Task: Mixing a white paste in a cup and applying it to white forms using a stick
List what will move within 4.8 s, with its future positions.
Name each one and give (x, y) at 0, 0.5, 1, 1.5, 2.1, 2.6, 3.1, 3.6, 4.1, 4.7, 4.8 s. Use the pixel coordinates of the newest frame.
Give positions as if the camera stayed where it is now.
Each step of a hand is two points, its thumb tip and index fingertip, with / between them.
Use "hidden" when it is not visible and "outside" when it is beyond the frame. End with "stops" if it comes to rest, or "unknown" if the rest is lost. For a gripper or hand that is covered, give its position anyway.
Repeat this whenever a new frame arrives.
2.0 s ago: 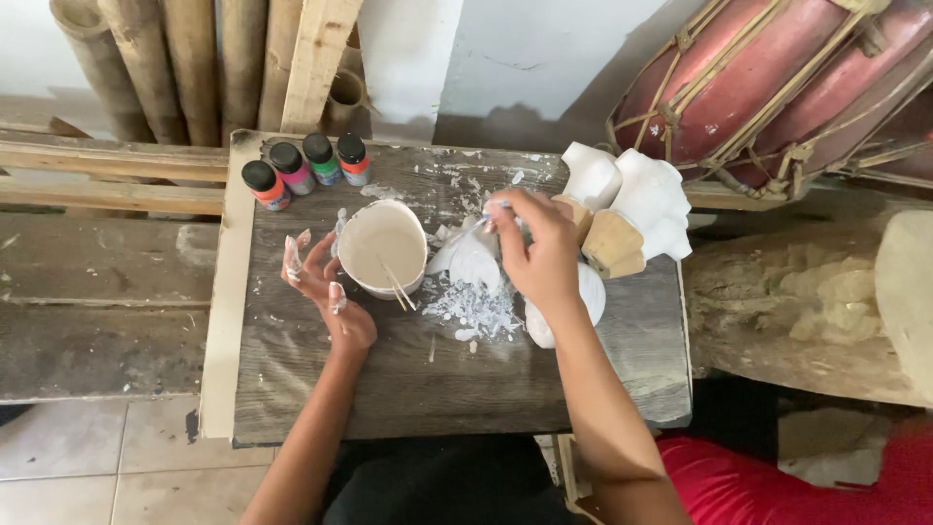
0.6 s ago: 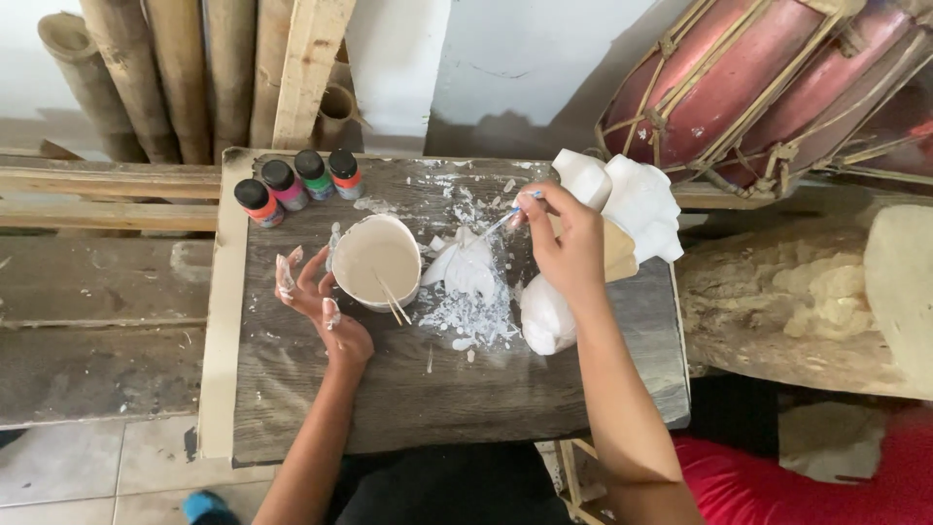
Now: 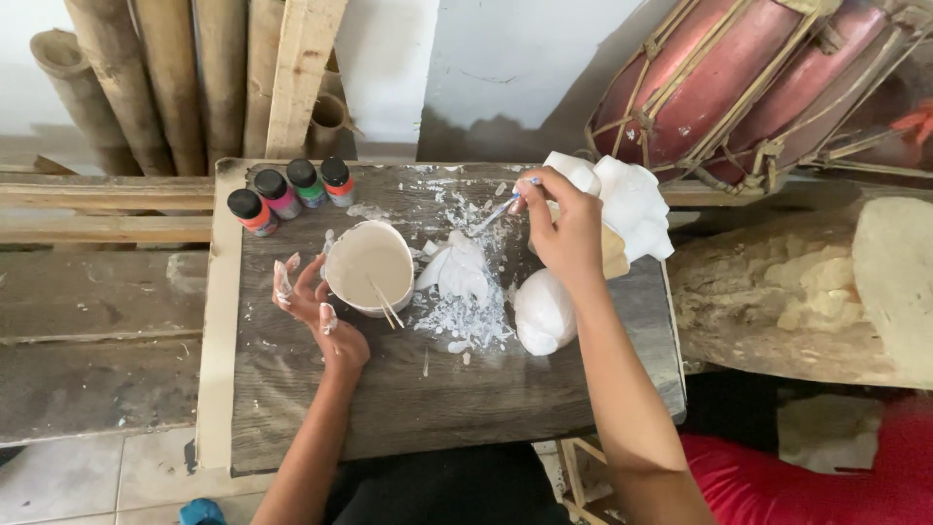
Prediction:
thin blue and white brush: (500, 211) (501, 220) (504, 249) (496, 245) (499, 261) (501, 256) (496, 268) (494, 281) (503, 272) stops
right hand: (525, 181)/(514, 192) (522, 195)/(514, 204) (517, 241)/(507, 246) (501, 239)/(489, 236) (511, 246)/(500, 245) (517, 242)/(508, 240) (499, 261)/(489, 259) (499, 274)/(489, 273) (516, 259)/(506, 257) stops

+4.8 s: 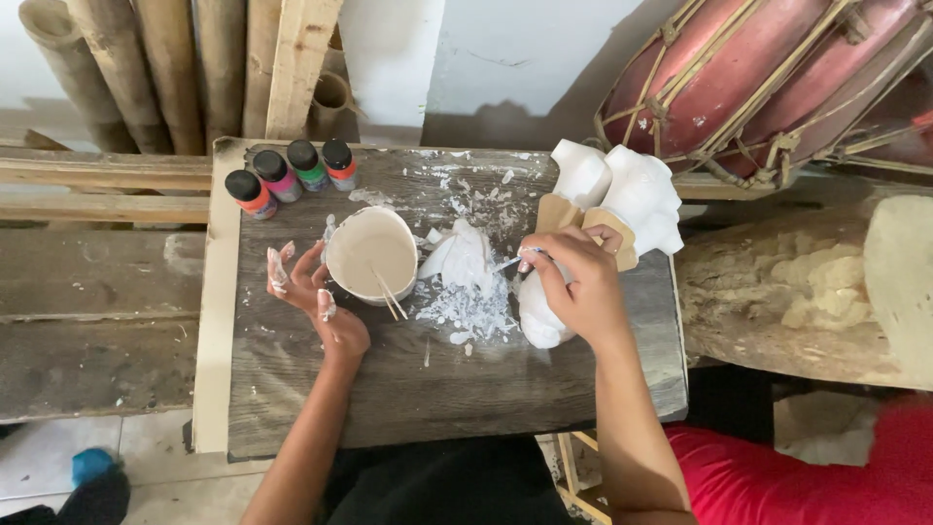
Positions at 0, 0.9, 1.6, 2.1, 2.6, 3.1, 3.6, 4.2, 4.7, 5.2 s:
white cup of paste: (372, 255) (372, 255) (393, 281) (374, 270) (374, 263) stops
thin blue and white brush: (512, 261) (507, 260) (434, 265) (541, 265) (521, 264) (514, 277) (509, 269) (500, 256) (493, 245) (503, 251)
left hand: (320, 293)/(267, 258) (411, 305)/(305, 258) (422, 311)/(315, 284) (407, 302)/(299, 276) (404, 298)/(293, 281) (411, 305)/(314, 265) (411, 305)/(296, 272) (410, 307)/(296, 275) (427, 316)/(337, 298) (434, 320)/(385, 315)
right hand: (529, 251)/(519, 254) (548, 261)/(528, 262) (453, 267)/(433, 264) (587, 250)/(572, 254) (543, 252)/(538, 256) (527, 263)/(518, 270) (528, 258)/(520, 264) (514, 241)/(503, 249) (501, 239)/(488, 244) (516, 235)/(504, 241)

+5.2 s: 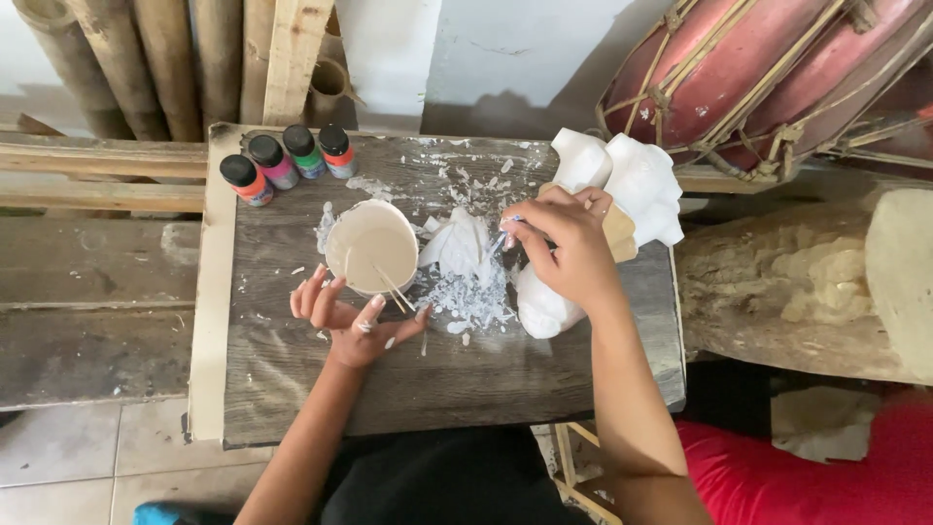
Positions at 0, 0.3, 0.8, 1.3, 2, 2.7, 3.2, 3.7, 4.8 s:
thin blue and white brush: (501, 236) (500, 225) (501, 216) (496, 214) (499, 203) (500, 217) (506, 236) (502, 232) (497, 197)
right hand: (516, 220)/(503, 226) (512, 211)/(503, 222) (507, 211)/(495, 220) (500, 207)/(489, 214) (509, 198)/(499, 206) (503, 214)/(495, 218) (523, 219)/(510, 232) (513, 222)/(503, 227) (514, 179)/(504, 188)

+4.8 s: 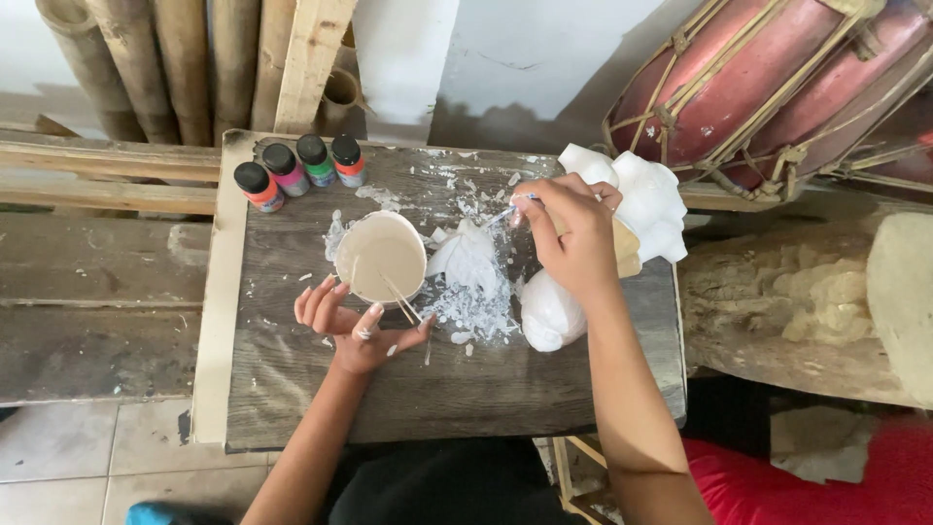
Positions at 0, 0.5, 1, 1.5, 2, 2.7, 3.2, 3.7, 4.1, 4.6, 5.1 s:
thin blue and white brush: (506, 213) (501, 206) (505, 201) (498, 205) (508, 219) (506, 243) (504, 249) (510, 273) (518, 281) (515, 279) (504, 295)
right hand: (523, 196)/(513, 204) (514, 191)/(503, 201) (512, 190)/(504, 199) (506, 194)/(498, 204) (524, 205)/(514, 215) (530, 234)/(517, 242) (530, 242)/(518, 248) (535, 271)/(524, 275) (544, 281)/(530, 284) (541, 282)/(529, 284) (526, 301)/(516, 303)

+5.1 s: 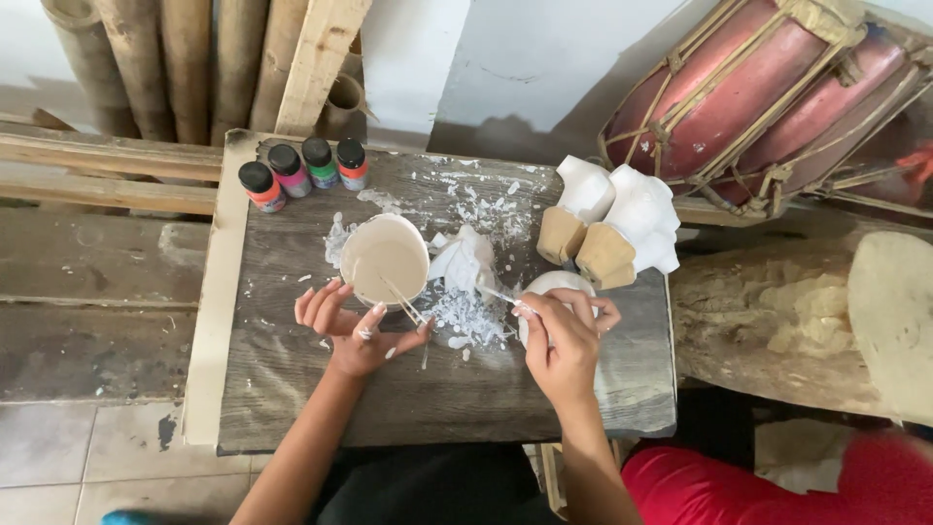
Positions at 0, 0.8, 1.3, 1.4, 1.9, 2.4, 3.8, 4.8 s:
thin blue and white brush: (506, 299) (506, 306) (501, 307) (500, 307) (500, 298) (500, 287) (504, 246) (600, 234)
left hand: (433, 322)/(384, 306) (430, 320)/(381, 308) (432, 316)/(385, 304) (430, 318)/(384, 306) (434, 317)/(385, 304) (432, 317)/(385, 306) (433, 318)/(384, 307) (423, 309)/(351, 301)
right hand: (527, 305)/(517, 307) (534, 320)/(522, 319) (526, 317)/(512, 320) (526, 317)/(512, 318) (524, 306)/(509, 308) (521, 293)/(509, 298) (523, 241)/(514, 243) (645, 243)/(622, 249)

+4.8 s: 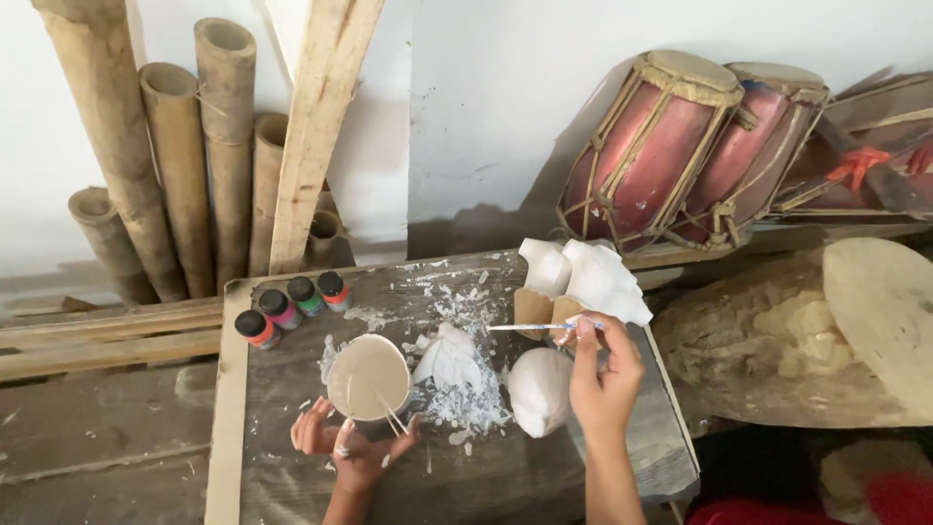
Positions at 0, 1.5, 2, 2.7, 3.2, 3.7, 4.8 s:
thin blue and white brush: (539, 327) (492, 325) (394, 369) stops
left hand: (416, 413)/(344, 422) (395, 424)/(317, 435) (468, 471)/(448, 462) (473, 395)/(465, 400) (468, 390)/(461, 394) (467, 388)/(459, 398) (441, 420)/(444, 424)
right hand: (586, 323)/(570, 331) (493, 339)/(492, 324) (471, 355)/(451, 329) (435, 323)/(420, 337) (434, 319)/(419, 336) (435, 320)/(425, 332) (454, 318)/(432, 326)

